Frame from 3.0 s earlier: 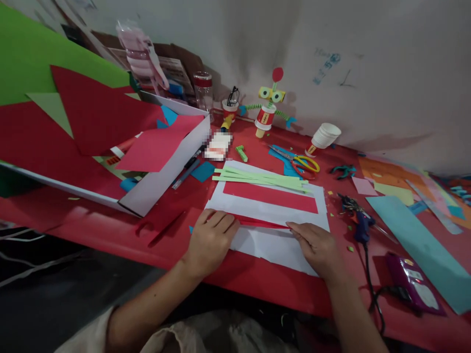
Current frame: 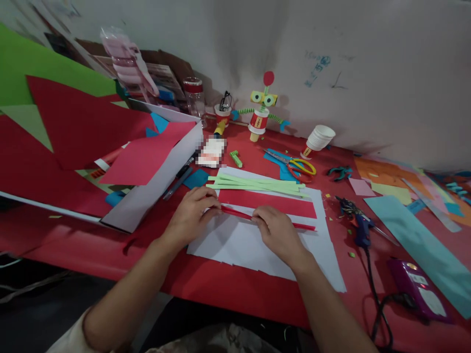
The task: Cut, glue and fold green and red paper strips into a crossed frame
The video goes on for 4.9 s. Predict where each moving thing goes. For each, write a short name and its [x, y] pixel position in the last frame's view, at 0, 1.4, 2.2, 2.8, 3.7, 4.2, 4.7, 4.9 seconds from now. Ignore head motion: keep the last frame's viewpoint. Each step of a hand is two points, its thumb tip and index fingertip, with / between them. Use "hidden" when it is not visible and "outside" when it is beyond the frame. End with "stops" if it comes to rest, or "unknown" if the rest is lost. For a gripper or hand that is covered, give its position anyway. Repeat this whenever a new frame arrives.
narrow red paper strip: [254, 217] [252, 212] [262, 206] [270, 208] [260, 205] [254, 211] [245, 210] [248, 224]
left hand: [219, 207]/[220, 211] [232, 200]/[226, 196] [245, 189]/[245, 191] [243, 191]/[243, 190] [237, 193]/[244, 199] [248, 206]/[253, 207] [234, 209]/[240, 210] [238, 224]/[243, 224]
right hand: [257, 218]/[253, 222] [257, 214]/[252, 212] [263, 204]/[258, 210] [261, 203]/[257, 204] [266, 205]/[259, 206] [262, 206]/[259, 212] [288, 215]/[281, 217] [291, 228]/[284, 230]

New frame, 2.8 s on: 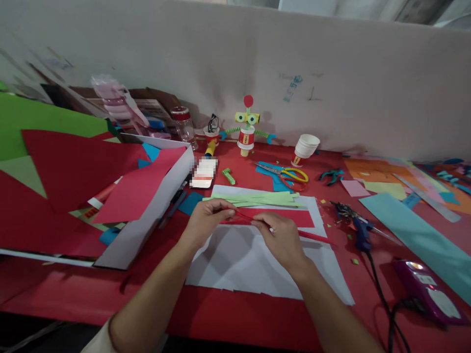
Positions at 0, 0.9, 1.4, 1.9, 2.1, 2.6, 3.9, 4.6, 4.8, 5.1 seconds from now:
narrow red paper strip: [263, 225] [254, 222] [249, 229] [239, 229] [245, 243] [242, 246] [218, 249] [221, 248] stops
blue hot glue gun: [358, 225] [358, 225] [358, 225] [358, 225] [358, 225] [358, 225] [358, 225] [354, 221] [368, 215] [359, 237]
left hand: [235, 211]/[235, 209] [230, 213]/[238, 218] [242, 225]/[247, 225] [228, 230]/[233, 230] [233, 245]/[239, 244] [226, 247]/[234, 250] [262, 246]/[274, 241] [263, 244]/[271, 245] [261, 244]/[269, 243] [260, 245]/[267, 242]
right hand: [255, 220]/[251, 221] [260, 221]/[253, 222] [256, 223]/[254, 228] [283, 229]/[277, 231] [288, 241]/[282, 244] [294, 246]/[285, 244] [306, 253]/[293, 231] [353, 232]/[359, 232] [350, 230]/[358, 232] [339, 255]/[343, 244]

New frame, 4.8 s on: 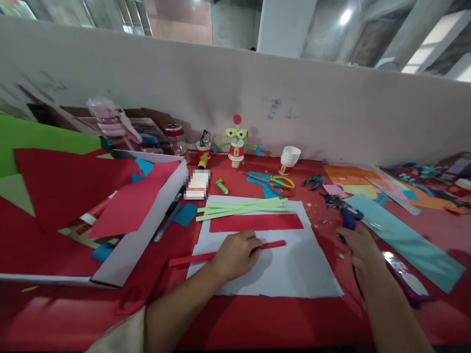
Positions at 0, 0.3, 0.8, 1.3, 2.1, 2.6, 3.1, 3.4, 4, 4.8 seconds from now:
narrow red paper strip: [221, 254] [221, 254] [215, 255] [217, 255] [217, 254] [216, 253] [230, 219] [225, 226] [217, 231] [248, 205]
blue hot glue gun: [346, 212] [339, 229] [321, 246] [304, 262] [311, 257] [333, 241] [335, 226] stops
left hand: [257, 247]/[264, 246] [256, 248]/[263, 245] [256, 245]/[259, 251] [256, 246]/[259, 251] [258, 247]/[260, 248] [258, 248]/[260, 250] [246, 220]/[255, 219] [248, 214]/[257, 216] [243, 219]/[254, 220] [252, 225]/[264, 224]
right hand: [334, 226]/[340, 228] [325, 247]/[327, 237] unknown

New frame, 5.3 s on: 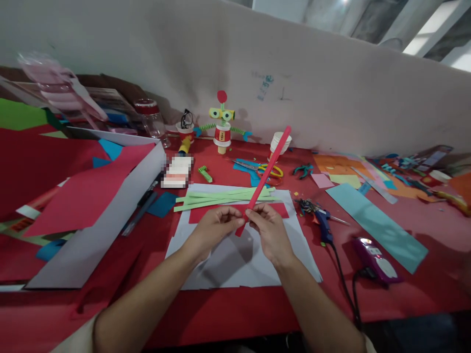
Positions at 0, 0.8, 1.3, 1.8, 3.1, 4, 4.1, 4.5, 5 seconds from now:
narrow red paper strip: [265, 177] [266, 190] [243, 214] [230, 217] [236, 221] [249, 212] [249, 212] [238, 218] [241, 226]
left hand: [246, 219]/[242, 219] [244, 225]/[240, 229] [227, 228]/[227, 229] [225, 226]/[223, 226] [230, 226]/[229, 227] [230, 227]/[231, 229] [229, 226]/[229, 229] [232, 225]/[228, 229] [218, 237]/[214, 240]
right hand: [246, 210]/[251, 213] [247, 209]/[249, 217] [258, 200]/[258, 210] [270, 197]/[272, 205] [259, 209]/[254, 209] [275, 195]/[274, 198] [276, 194]/[275, 197] [250, 204]/[248, 214] [275, 209]/[278, 210]

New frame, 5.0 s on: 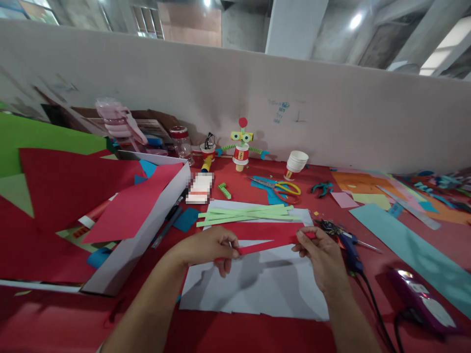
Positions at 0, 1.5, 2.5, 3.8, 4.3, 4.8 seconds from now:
narrow red paper strip: [261, 246] [234, 258] [232, 260] [223, 264] [225, 265] [229, 264]
blue hot glue gun: [344, 240] [344, 240] [344, 239] [310, 270] [309, 264] [321, 259]
left hand: [239, 256]/[235, 259] [261, 254]/[271, 250] [257, 255]/[268, 251] [257, 253]/[263, 250] [258, 252]/[263, 251] [259, 254]/[262, 255]
right hand: [297, 230]/[299, 232] [288, 249]/[283, 246] [343, 243]/[348, 240] [303, 277]/[302, 285] [302, 271]/[302, 274] [314, 265]/[315, 272]

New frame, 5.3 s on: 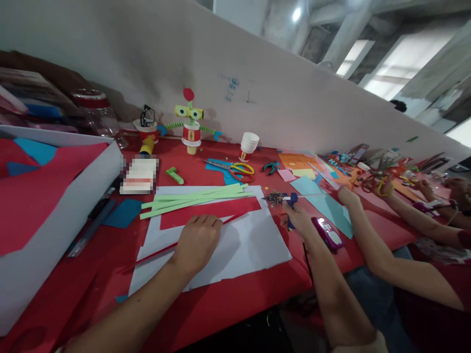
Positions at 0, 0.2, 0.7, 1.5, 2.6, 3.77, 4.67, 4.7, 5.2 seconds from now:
narrow red paper strip: [191, 238] [192, 220] [182, 229] [191, 213] [220, 211] [219, 226] stops
blue hot glue gun: [286, 200] [284, 201] [286, 202] [286, 202] [284, 203] [284, 209] [281, 207] [281, 207] [272, 231]
left hand: [213, 229]/[217, 232] [203, 218]/[210, 215] [203, 213]/[213, 216] [212, 216]/[218, 217] [196, 223]/[196, 229] [161, 187]/[159, 167] [183, 193]/[181, 184] [189, 201]/[188, 192] [202, 238]/[204, 234]
right hand: [284, 202]/[285, 212] [280, 202]/[283, 205] [222, 204]/[221, 210] [227, 212]/[223, 214] [284, 206]/[291, 204] [272, 219]/[278, 215] [272, 219]/[275, 216] [273, 219]/[275, 216] [268, 243]/[265, 239]

